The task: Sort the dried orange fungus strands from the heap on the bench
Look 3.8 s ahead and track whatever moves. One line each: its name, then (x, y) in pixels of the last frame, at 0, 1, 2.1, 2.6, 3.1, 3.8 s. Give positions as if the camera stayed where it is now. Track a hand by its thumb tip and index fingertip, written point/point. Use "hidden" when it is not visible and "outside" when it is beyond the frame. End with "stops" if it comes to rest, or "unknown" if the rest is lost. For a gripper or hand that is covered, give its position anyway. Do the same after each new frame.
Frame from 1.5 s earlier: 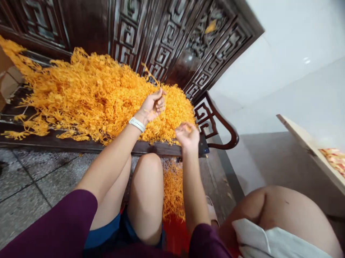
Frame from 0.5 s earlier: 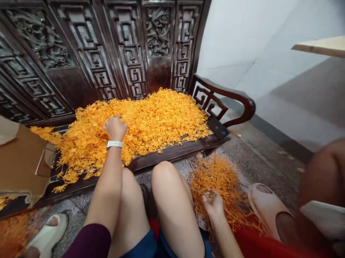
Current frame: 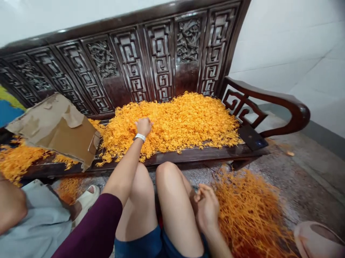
branched orange sprig: (141, 128) (150, 97) (169, 115) (148, 90) (159, 90) (175, 103)
left hand: (152, 123)/(151, 124) (147, 87)/(144, 86) (168, 108)/(165, 105) (140, 79)/(141, 86) (148, 83)/(148, 86) (169, 100)/(162, 104)
right hand: (201, 188)/(201, 187) (149, 114)/(156, 102) unknown

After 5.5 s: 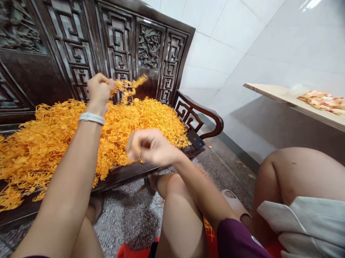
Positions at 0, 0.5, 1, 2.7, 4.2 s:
branched orange sprig: (127, 88) (110, 84) (156, 113) hidden (126, 101)
left hand: (123, 83)/(112, 84) (108, 83)/(104, 88) (155, 113)/(149, 114) unknown
right hand: (126, 154)/(137, 153) (149, 122)/(150, 123) (160, 115)/(160, 117) (146, 121)/(141, 124) (120, 195)/(121, 195)

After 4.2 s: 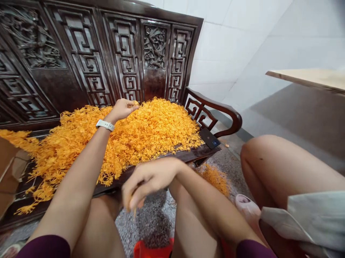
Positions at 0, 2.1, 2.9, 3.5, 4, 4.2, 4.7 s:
branched orange sprig: (135, 105) (154, 112) (127, 98) (129, 99) (130, 101) (130, 102) (143, 113)
left hand: (138, 106)/(130, 110) (152, 116)/(148, 115) (134, 101)/(127, 103) (131, 101)/(126, 102) unknown
right hand: (128, 198)/(129, 197) (159, 115)/(162, 113) (89, 199)/(102, 198) (151, 116)/(142, 121) (136, 191)/(136, 185) (144, 115)/(133, 125) (150, 115)/(144, 122)

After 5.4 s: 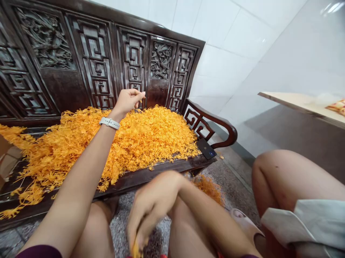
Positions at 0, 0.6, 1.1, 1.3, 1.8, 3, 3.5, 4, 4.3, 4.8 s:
branched orange sprig: (139, 102) (141, 98) (152, 104) (148, 113) (134, 97) (150, 111) (134, 107) (160, 108) (162, 111) (158, 105)
left hand: (145, 93)/(143, 99) (146, 92)/(147, 93) (162, 97)/(162, 100) (157, 90)/(157, 94) (139, 79)/(141, 81) (153, 109)/(152, 109) (139, 102)/(138, 102) (163, 109)/(164, 106) (163, 110)/(166, 108) (162, 114)/(165, 96)
right hand: (140, 235)/(145, 237) (150, 126)/(151, 126) (149, 126)/(151, 130) (147, 129)/(153, 133) (142, 165)/(135, 171) (151, 135)/(146, 140) (158, 122)/(150, 124) (158, 124)/(160, 124) (165, 121)/(164, 123) (163, 123)/(163, 123)

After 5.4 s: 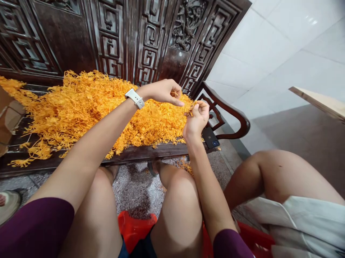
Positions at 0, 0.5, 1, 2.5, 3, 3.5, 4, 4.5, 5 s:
branched orange sprig: (184, 104) (187, 109) (185, 102) (189, 105) (186, 97) (186, 101) (165, 78) (160, 83) (162, 89)
left hand: (182, 105)/(177, 103) (185, 113)/(182, 113) (183, 106)/(180, 106) (192, 102)/(186, 107) (188, 94)/(180, 101) (187, 98)/(174, 105) (168, 78)/(163, 87) (163, 85)/(160, 87) (164, 91)/(161, 93)
right hand: (198, 101)/(196, 103) (196, 100)/(190, 103) (184, 103)/(186, 102) (191, 100)/(189, 103) (188, 99)/(187, 103) (187, 99)/(188, 100) (145, 174)/(144, 173) (159, 133)/(156, 131) (174, 103)/(173, 105)

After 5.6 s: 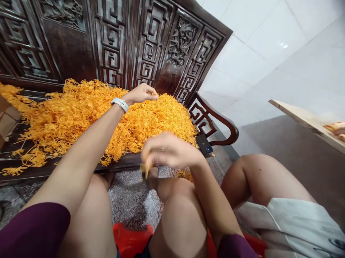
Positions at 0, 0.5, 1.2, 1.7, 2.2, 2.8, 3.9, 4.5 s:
branched orange sprig: (156, 97) (154, 84) (185, 123) (189, 113) (183, 109) (177, 93) (136, 74) (179, 133)
left hand: (160, 99)/(157, 101) (159, 75)/(158, 84) (188, 74)/(187, 80) (183, 111)/(179, 112) (178, 108)/(176, 112) (166, 92)/(164, 95) (133, 68)/(131, 68) (186, 134)/(178, 130)
right hand: (153, 160)/(156, 158) (163, 110)/(165, 112) (169, 111)/(168, 109) (172, 113)/(171, 112) (162, 118)/(166, 110) (164, 119)/(162, 119) (168, 119)/(164, 121) (191, 127)/(190, 140)

